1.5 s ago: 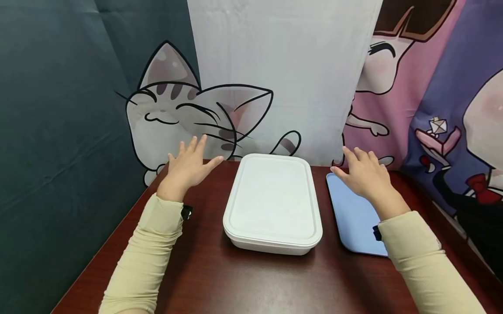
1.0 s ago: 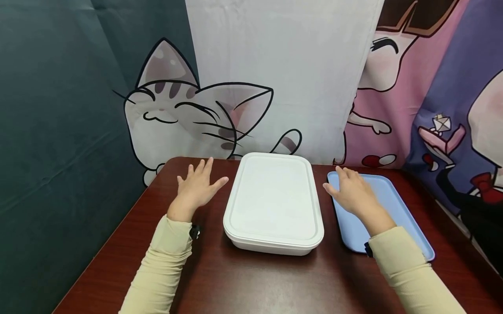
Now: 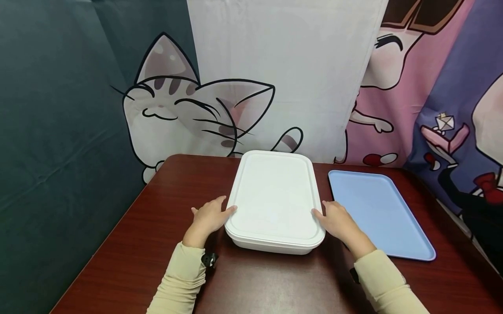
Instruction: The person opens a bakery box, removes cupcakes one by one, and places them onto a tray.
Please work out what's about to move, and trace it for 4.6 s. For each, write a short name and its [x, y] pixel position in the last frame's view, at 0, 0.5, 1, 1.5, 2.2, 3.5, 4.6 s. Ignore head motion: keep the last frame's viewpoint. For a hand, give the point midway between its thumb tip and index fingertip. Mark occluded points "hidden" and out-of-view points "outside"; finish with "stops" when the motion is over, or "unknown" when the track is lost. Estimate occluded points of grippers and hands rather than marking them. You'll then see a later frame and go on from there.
white rectangular box lid: [275, 194] [276, 194] [275, 190] [259, 189] [232, 187] [188, 194] [177, 208]
left hand: [229, 202] [232, 208] [228, 203] [212, 203] [181, 201] [134, 214] [125, 225]
right hand: [319, 206] [319, 212] [319, 205] [303, 205] [273, 208] [221, 210] [208, 228]

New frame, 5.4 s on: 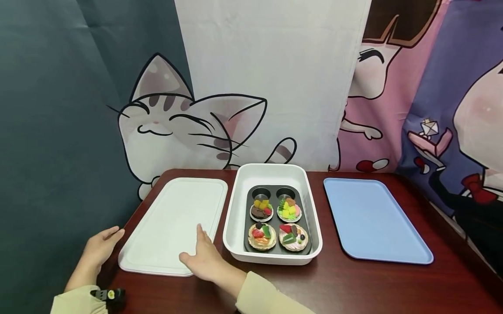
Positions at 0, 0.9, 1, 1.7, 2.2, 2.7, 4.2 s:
white cream cupcake with strawberry and green leaves: [294, 237] [294, 237] [294, 237] [294, 237] [294, 237] [290, 235] [298, 223]
left hand: [116, 229] [173, 216] [180, 217] [222, 224] [229, 225] stops
right hand: [190, 239] [203, 239] [206, 239] [230, 230] [259, 214] [281, 230] [291, 221]

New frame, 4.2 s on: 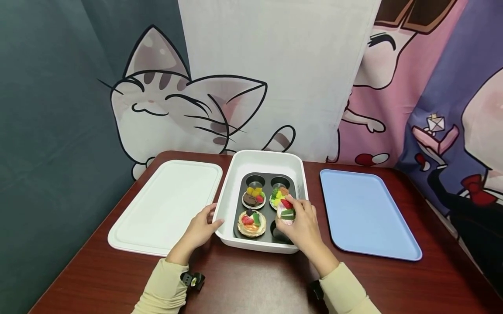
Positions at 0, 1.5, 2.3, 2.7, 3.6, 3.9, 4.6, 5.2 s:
white cream cupcake with strawberry and green leaves: [288, 213] [320, 203] [341, 211] [358, 213] [388, 222] [391, 225] [392, 231] [392, 231]
right hand: [281, 210] [315, 199] [339, 209] [357, 210] [391, 219] [394, 221] [364, 203] [343, 200]

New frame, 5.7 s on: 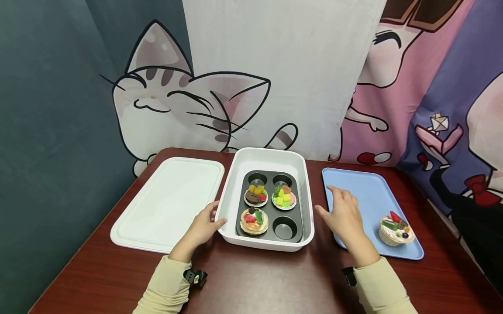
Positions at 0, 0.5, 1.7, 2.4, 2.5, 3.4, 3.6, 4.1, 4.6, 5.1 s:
orange-drizzled cupcake with berries: [254, 221] [254, 221] [251, 221] [251, 220] [251, 219] [260, 208] [264, 207] [274, 207] [281, 207] [292, 206]
right hand: [324, 197] [305, 200] [246, 215] [242, 225] [242, 225] [252, 210] [256, 210] [267, 209] [274, 209] [285, 205]

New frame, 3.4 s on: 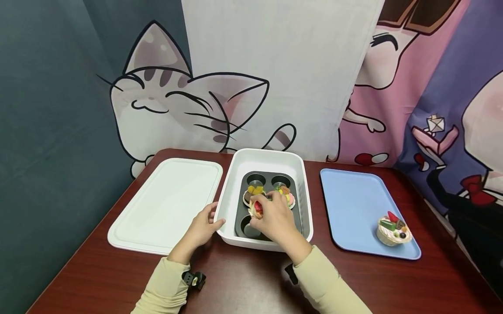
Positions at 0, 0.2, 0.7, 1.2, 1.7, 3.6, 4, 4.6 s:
orange-drizzled cupcake with berries: [259, 208] [263, 208] [273, 208] [280, 207] [291, 207] [331, 211] [337, 212] [345, 217]
right hand: [251, 211] [255, 211] [266, 210] [273, 210] [284, 206] [325, 209] [332, 210] [340, 214]

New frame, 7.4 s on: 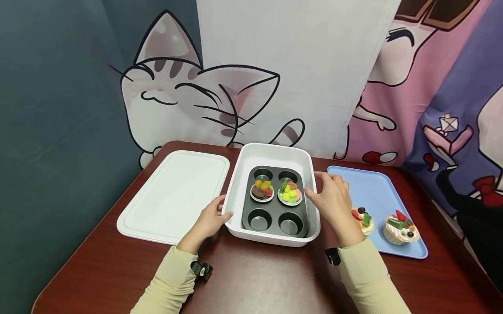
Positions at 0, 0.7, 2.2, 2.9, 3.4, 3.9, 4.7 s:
cupcake with yellow, green and pink toppings: [290, 194] [290, 194] [290, 194] [289, 195] [289, 194] [289, 194] [294, 172]
right hand: [311, 182] [301, 173] [288, 165] [281, 183] [280, 192] [280, 191] [290, 173]

